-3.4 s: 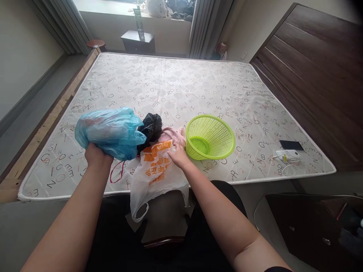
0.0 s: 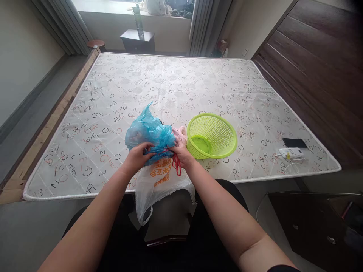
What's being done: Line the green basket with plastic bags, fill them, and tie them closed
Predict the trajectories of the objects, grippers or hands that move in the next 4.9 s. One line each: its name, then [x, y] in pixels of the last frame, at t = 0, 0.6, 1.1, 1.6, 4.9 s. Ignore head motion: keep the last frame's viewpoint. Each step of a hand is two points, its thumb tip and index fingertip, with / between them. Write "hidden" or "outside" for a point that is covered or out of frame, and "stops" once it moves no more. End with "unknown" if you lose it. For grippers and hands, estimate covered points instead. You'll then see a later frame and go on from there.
blue plastic bag with red drawstring: [150, 134] [145, 135] [143, 135] [138, 137] [143, 147]
left hand: [154, 153]/[153, 147] [147, 145]/[145, 144] [159, 151]/[153, 145] unknown
right hand: [167, 145]/[168, 136] [162, 150]/[161, 144] [164, 146]/[162, 141] [160, 154]/[160, 149] [182, 134]/[174, 134]

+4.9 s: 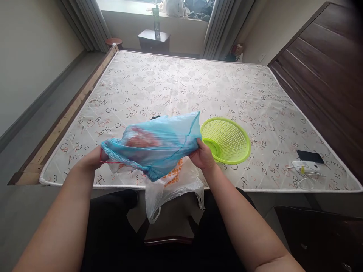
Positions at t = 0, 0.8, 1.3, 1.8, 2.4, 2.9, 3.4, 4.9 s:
blue plastic bag with red drawstring: [156, 145] [164, 151] [162, 155] [117, 135] [133, 148] [128, 152] stops
white plastic bag with orange lettering: [173, 183] [173, 183] [173, 183] [172, 179] [171, 177] [170, 177] [166, 171] [166, 163]
crumpled orange and white plastic bag: [141, 140] [107, 137] [76, 169] stops
left hand: [123, 145]/[116, 146] [111, 143]/[93, 136] [164, 165]/[161, 142] [109, 147]/[95, 139] [119, 163]/[122, 160] [142, 169]/[143, 164] [148, 180]/[148, 175] [157, 182]/[153, 161]
right hand: [196, 135]/[187, 134] [182, 143]/[180, 135] [172, 156]/[169, 154] [175, 159]/[173, 160] [177, 173]/[177, 172] [181, 180]/[179, 179] [178, 192]/[175, 185] [171, 179]/[164, 161]

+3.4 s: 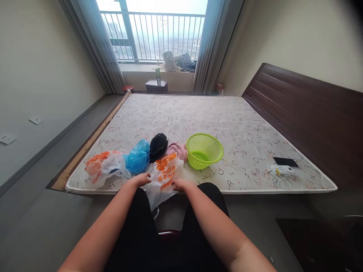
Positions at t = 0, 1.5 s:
white plastic bag with orange lettering: [164, 177] [165, 169]
left hand: [150, 182]/[150, 179] [157, 182]/[154, 167]
right hand: [174, 191]/[171, 186] [168, 180]/[162, 165]

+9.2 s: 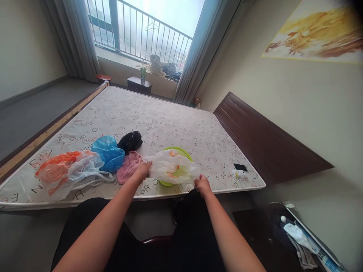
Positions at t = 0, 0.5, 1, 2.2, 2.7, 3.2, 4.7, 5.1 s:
white plastic bag with orange lettering: [172, 167] [173, 169] [173, 173] [174, 189] [173, 194] [172, 194] [156, 199] [167, 191]
green plastic basket: [175, 164] [175, 164] [175, 164] [174, 188] [173, 194] [172, 194] [158, 197] [167, 191]
right hand: [193, 180]/[192, 176] [195, 175]/[200, 167] [192, 164]/[189, 162] [194, 169]/[190, 173] [188, 173]/[187, 175] unknown

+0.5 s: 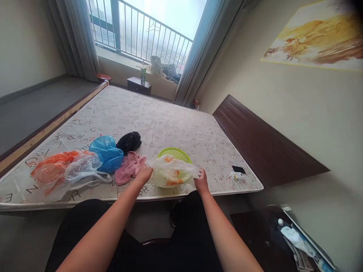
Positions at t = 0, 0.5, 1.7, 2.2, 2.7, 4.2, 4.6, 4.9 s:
white plastic bag with orange lettering: [172, 171] [172, 175] [172, 191] [172, 196] [170, 196] [154, 201] [165, 193] [169, 187]
green plastic basket: [174, 165] [174, 165] [173, 190] [172, 195] [170, 195] [157, 199] [166, 193] [169, 187]
right hand: [194, 176]/[199, 169] [191, 166]/[188, 164] [193, 171]/[189, 175] [187, 175]/[186, 177] unknown

